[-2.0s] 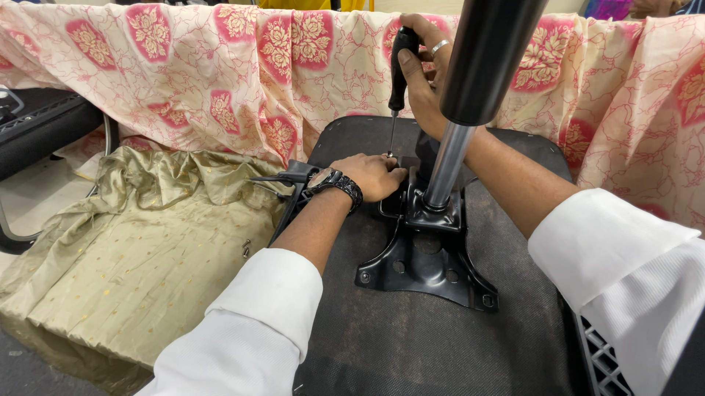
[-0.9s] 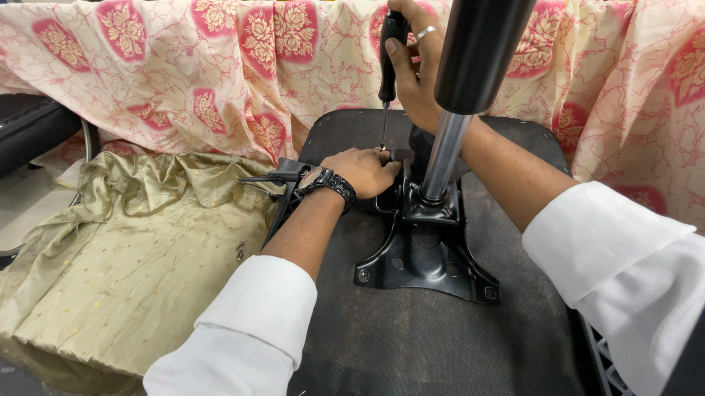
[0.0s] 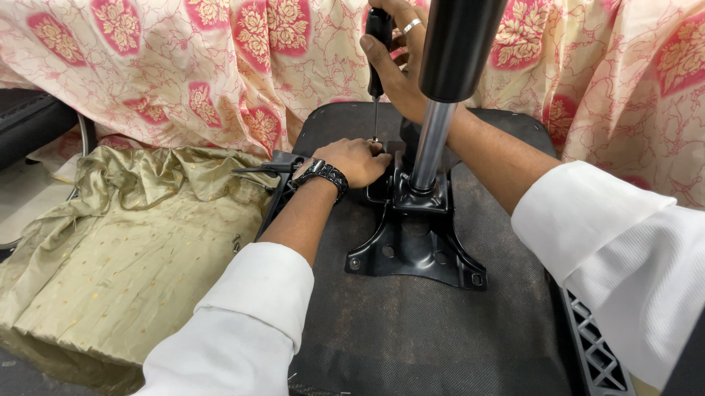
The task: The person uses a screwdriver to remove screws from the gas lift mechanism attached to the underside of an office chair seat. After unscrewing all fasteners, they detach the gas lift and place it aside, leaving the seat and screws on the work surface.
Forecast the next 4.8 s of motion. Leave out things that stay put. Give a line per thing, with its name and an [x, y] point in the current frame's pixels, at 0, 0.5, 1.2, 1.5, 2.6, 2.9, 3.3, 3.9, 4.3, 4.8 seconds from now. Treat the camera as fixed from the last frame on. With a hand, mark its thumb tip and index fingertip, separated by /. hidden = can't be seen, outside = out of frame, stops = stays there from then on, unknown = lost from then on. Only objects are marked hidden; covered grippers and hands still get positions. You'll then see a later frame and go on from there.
right hand: [362, 43]/[373, 4] [374, 41]/[379, 2] [363, 39]/[378, 4] [376, 29]/[379, 2] [376, 36]/outside [377, 37]/[386, 7] [378, 35]/[394, 1] [379, 35]/[391, 7] [371, 35]/[391, 32] [377, 30]/outside

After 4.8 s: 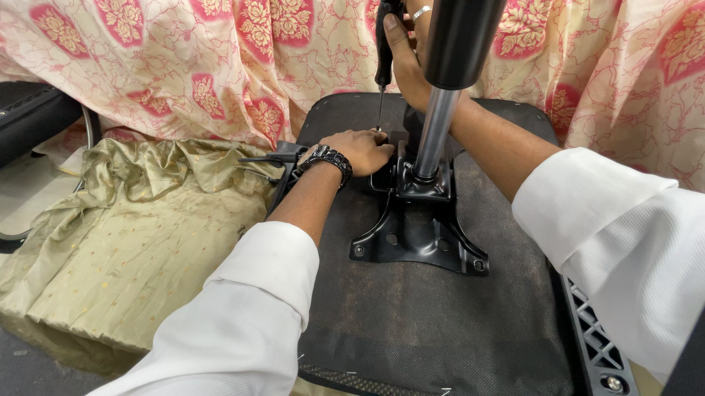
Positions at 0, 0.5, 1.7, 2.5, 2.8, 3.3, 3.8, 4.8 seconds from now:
right hand: [381, 20]/outside [377, 29]/outside [383, 21]/outside [379, 29]/[389, 3] [371, 31]/outside [388, 18]/outside [381, 19]/outside [373, 25]/outside

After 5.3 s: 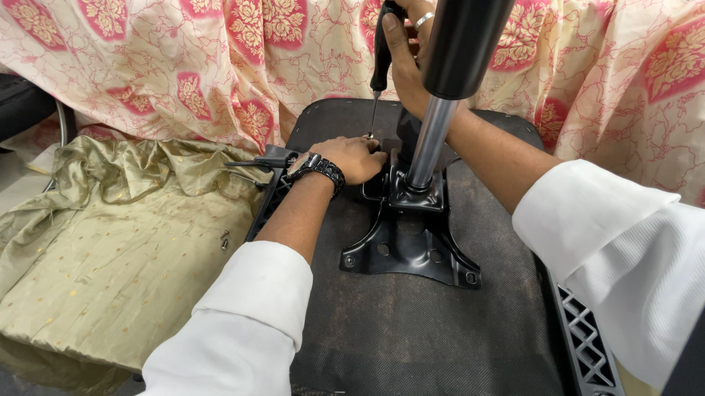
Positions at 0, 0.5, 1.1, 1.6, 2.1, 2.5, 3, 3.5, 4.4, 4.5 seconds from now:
right hand: [383, 21]/outside [383, 24]/outside [382, 23]/outside [381, 25]/outside [375, 34]/outside [375, 30]/outside [374, 25]/outside [374, 32]/outside [370, 35]/outside [378, 29]/outside

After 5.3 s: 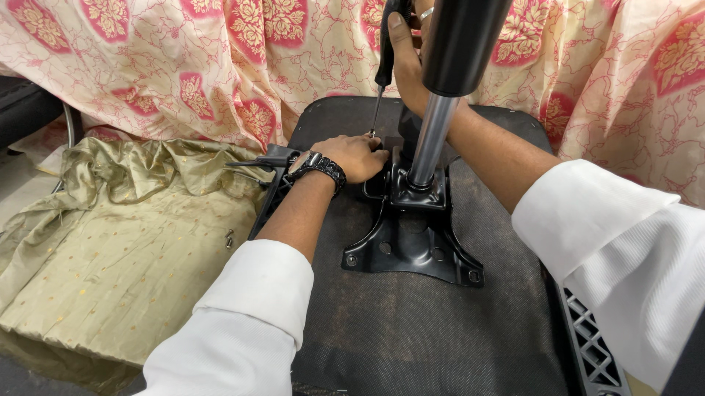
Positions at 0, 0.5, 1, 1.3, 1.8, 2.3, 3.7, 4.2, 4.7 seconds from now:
black-handled screwdriver: [386, 65] [381, 63] [379, 68] [376, 66] [365, 59] [370, 59] [379, 56] stops
right hand: [387, 21]/outside [370, 30]/outside [369, 28]/outside [366, 28]/outside [361, 32]/outside [364, 27]/outside [375, 7]/outside [378, 15]/outside outside

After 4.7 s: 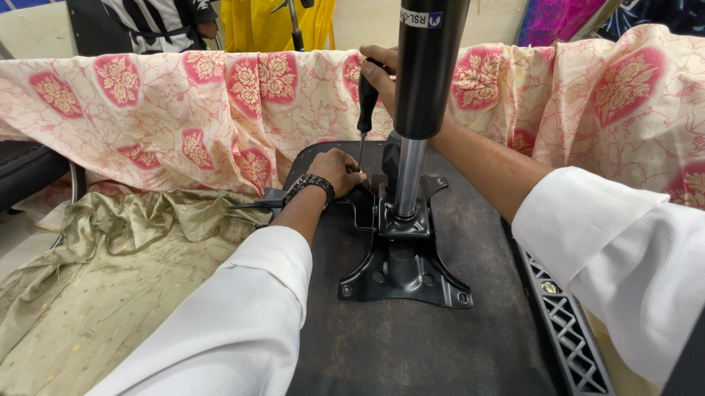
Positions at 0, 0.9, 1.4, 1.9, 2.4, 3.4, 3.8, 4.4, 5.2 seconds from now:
right hand: [363, 65]/[366, 50] [360, 74]/[364, 53] [347, 80]/[348, 59] [346, 74]/[345, 49] [346, 81]/[349, 58] [344, 74]/[343, 51] [348, 76]/[349, 56] [348, 79]/[351, 55] [348, 81]/[352, 47]

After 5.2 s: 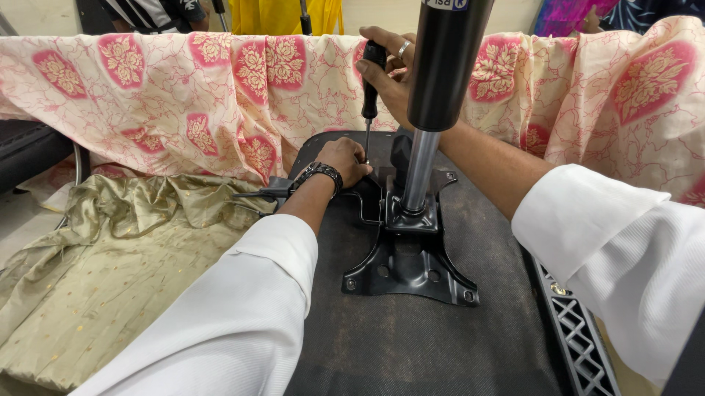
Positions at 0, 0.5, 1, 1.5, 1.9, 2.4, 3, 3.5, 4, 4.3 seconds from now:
black-handled screwdriver: [370, 98] [369, 97] [367, 99] [373, 96] [372, 96] [374, 98] [372, 96] [372, 97] [384, 90] [404, 124]
left hand: [370, 171]/[362, 165] [370, 170]/[363, 166] [371, 170]/[362, 164] [371, 169]/[362, 164] [370, 169]/[362, 166] [370, 170]/[361, 166] [369, 170]/[361, 165] [369, 170]/[363, 166] [368, 163]/[362, 159] [363, 151]/[358, 153]
right hand: [362, 66]/[368, 30] [362, 57]/[363, 30] [360, 61]/[362, 36] [365, 56]/[368, 31] [367, 58]/[372, 32] [367, 60]/[372, 33] [366, 61]/[375, 32] [363, 66]/[380, 31] [394, 55]/[404, 25] [443, 29]/[436, 39]

